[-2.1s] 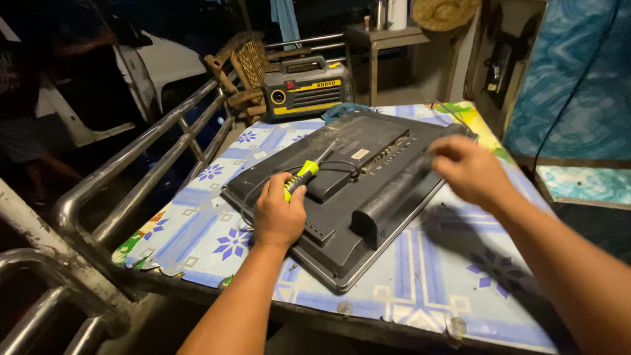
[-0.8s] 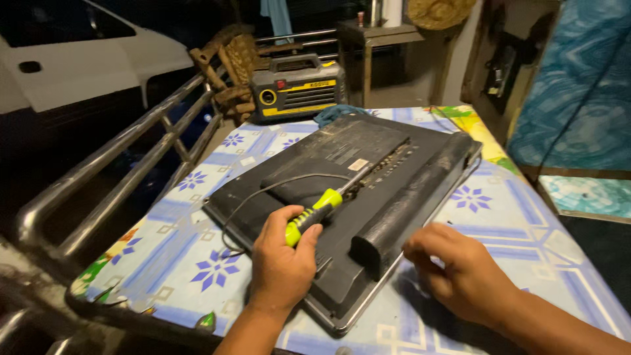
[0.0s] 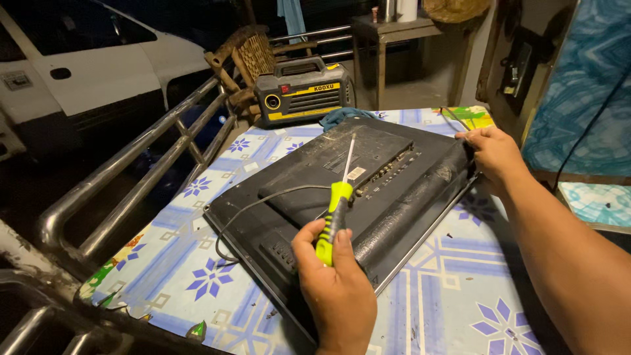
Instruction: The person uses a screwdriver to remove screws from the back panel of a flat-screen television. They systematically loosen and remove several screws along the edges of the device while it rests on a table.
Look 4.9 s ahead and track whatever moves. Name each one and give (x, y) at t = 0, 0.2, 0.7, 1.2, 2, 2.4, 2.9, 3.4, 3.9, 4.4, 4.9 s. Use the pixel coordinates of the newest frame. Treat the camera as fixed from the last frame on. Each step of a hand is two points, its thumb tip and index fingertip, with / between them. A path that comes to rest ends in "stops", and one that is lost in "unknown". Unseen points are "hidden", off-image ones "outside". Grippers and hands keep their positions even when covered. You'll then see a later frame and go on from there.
black flat-screen television: (343, 202) (343, 203) (340, 201) (343, 193) (327, 194) (318, 192) (310, 185) (316, 182) stops
neon green and black screwdriver: (341, 194) (357, 195) (358, 180) (310, 169) (273, 178) (249, 166) (243, 159) (287, 154) (293, 156) (353, 158) (359, 159)
left hand: (340, 233)/(325, 223) (332, 218)/(330, 210) (356, 201)/(344, 194) (307, 188)/(296, 183) (273, 208)/(258, 197) (251, 192)/(236, 181) (247, 186)/(233, 176) (288, 178)/(275, 168) (288, 174)/(278, 166) (351, 178)/(345, 166) (358, 184)/(351, 171)
right hand: (468, 136)/(461, 137) (467, 138)/(467, 143) (470, 139)/(470, 144) (477, 149)/(473, 152) (457, 159)/(456, 162) (434, 174)/(433, 177) (425, 185)/(424, 187) (452, 191)/(446, 192) (463, 225)/(461, 229) (449, 225)/(450, 233) (443, 237)/(445, 232)

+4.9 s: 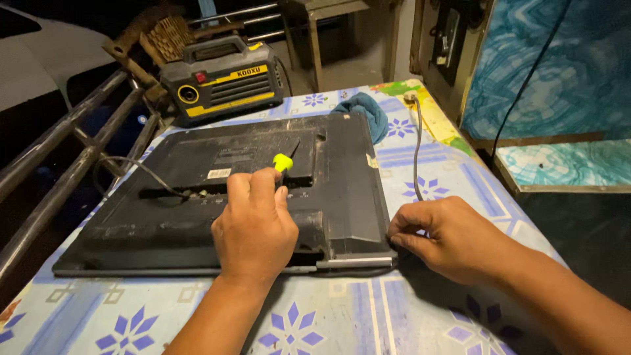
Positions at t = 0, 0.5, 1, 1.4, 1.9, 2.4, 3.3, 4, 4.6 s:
neon green and black screwdriver: (282, 163) (311, 175) (346, 216) (355, 233) (331, 186) (316, 163) (317, 166) (344, 166) (346, 170)
left hand: (286, 193)/(275, 178) (297, 201)/(293, 184) (320, 242)/(307, 216) (348, 276)/(326, 245) (315, 224)/(301, 193) (303, 199)/(287, 175) (304, 202)/(289, 178) (338, 194)/(320, 167) (338, 195)/(321, 169)
right hand: (392, 240)/(393, 233) (410, 207)/(407, 212) (398, 233)/(399, 235) (396, 232)/(397, 239) (398, 243)/(398, 258) (401, 250)/(399, 253) (397, 257)/(400, 260) (396, 250)/(394, 258) (389, 258)/(395, 249)

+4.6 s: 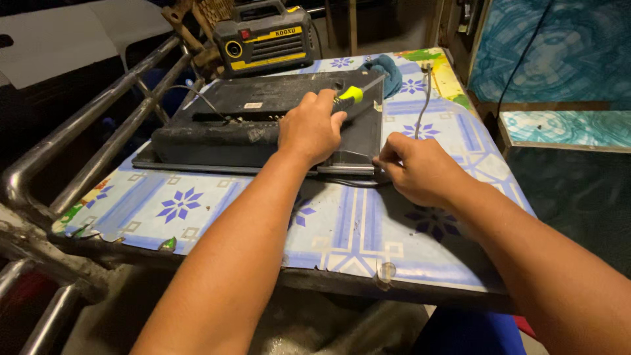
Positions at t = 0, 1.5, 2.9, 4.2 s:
neon green and black screwdriver: (352, 95) (344, 97) (341, 104) (352, 101)
left hand: (344, 115)/(333, 94) (338, 113)/(324, 101) (322, 109)/(310, 93) (344, 107)/(325, 92)
right hand: (378, 163)/(385, 159) (345, 194)/(347, 188) (403, 139)/(403, 141) (390, 147)/(390, 157)

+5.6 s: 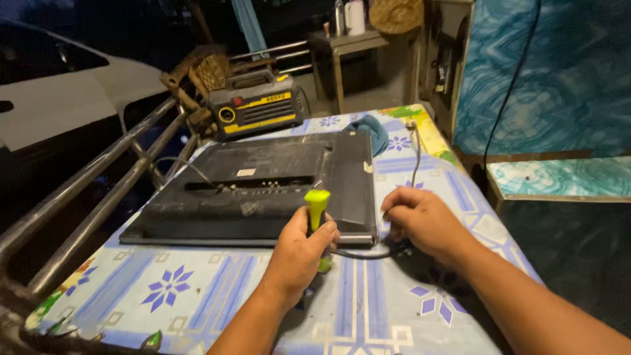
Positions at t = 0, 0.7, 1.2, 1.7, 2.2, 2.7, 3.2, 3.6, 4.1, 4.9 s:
neon green and black screwdriver: (317, 200) (341, 172) (337, 155) (311, 148) (332, 162) (341, 153) (295, 159) (290, 157) (268, 210) (308, 218)
left hand: (336, 222)/(335, 226) (362, 179)/(345, 173) (359, 172)/(345, 162) (327, 156)/(313, 151) (347, 168)/(334, 160) (356, 163)/(344, 154) (314, 161)/(298, 154) (305, 155)/(298, 153) (285, 200)/(281, 197) (303, 240)/(304, 224)
right hand: (387, 213)/(383, 215) (376, 247)/(379, 201) (372, 243)/(376, 203) (363, 243)/(373, 195) (368, 244)/(372, 198) (368, 242)/(374, 200) (368, 239)/(375, 200) (356, 228)/(353, 210) (365, 215)/(353, 205) (339, 236)/(337, 201)

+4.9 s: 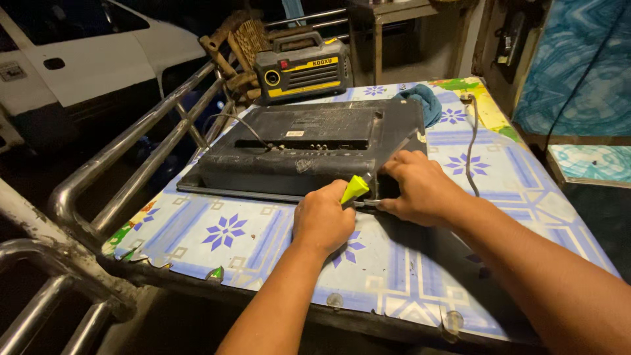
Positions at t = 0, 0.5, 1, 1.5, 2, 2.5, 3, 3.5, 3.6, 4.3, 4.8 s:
neon green and black screwdriver: (356, 187) (362, 189) (363, 188) (365, 192) (373, 199) (377, 199) (377, 203) (322, 179) (324, 194) (344, 219) (332, 246)
left hand: (350, 208)/(351, 194) (352, 213)/(347, 197) (352, 211)/(348, 196) (350, 212)/(349, 197) (357, 216)/(355, 201) (360, 220)/(358, 205) (362, 218)/(360, 209) (344, 186)/(344, 188) (339, 207)/(338, 204) (350, 252)/(336, 218) (327, 273)/(320, 242)
right hand: (384, 208)/(384, 173) (365, 202)/(378, 176) (363, 199)/(379, 176) (370, 201)/(375, 174) (372, 202)/(373, 166) (378, 202)/(376, 169) (395, 208)/(387, 173) (392, 222)/(384, 168) (390, 220)/(386, 168) (369, 217)/(376, 173) (369, 213)/(372, 171)

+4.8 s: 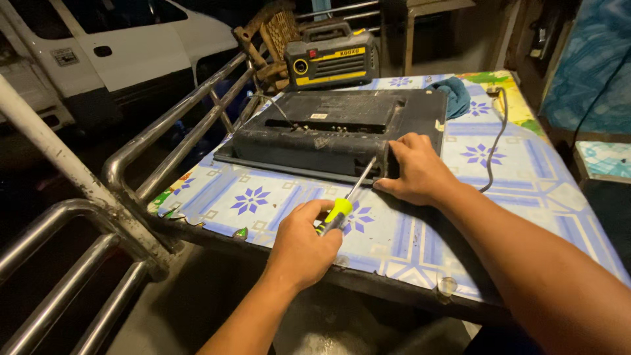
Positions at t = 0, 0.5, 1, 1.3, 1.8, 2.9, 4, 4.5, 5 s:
neon green and black screwdriver: (341, 208) (323, 199) (339, 191) (347, 191) (323, 189) (342, 225) (348, 144) (371, 144) (374, 146)
left hand: (334, 230)/(331, 205) (310, 215)/(320, 200) (332, 209)/(339, 198) (341, 212)/(341, 199) (313, 199)/(314, 199) (340, 239)/(335, 224) (358, 147)/(341, 146) (383, 163)/(368, 158) (387, 162)/(373, 151)
right hand: (379, 188)/(386, 149) (378, 188)/(385, 148) (377, 190)/(386, 149) (378, 188)/(383, 149) (378, 188)/(385, 147) (369, 177)/(385, 158) (448, 171)/(442, 171) (446, 179)/(441, 178) (446, 186)/(441, 187)

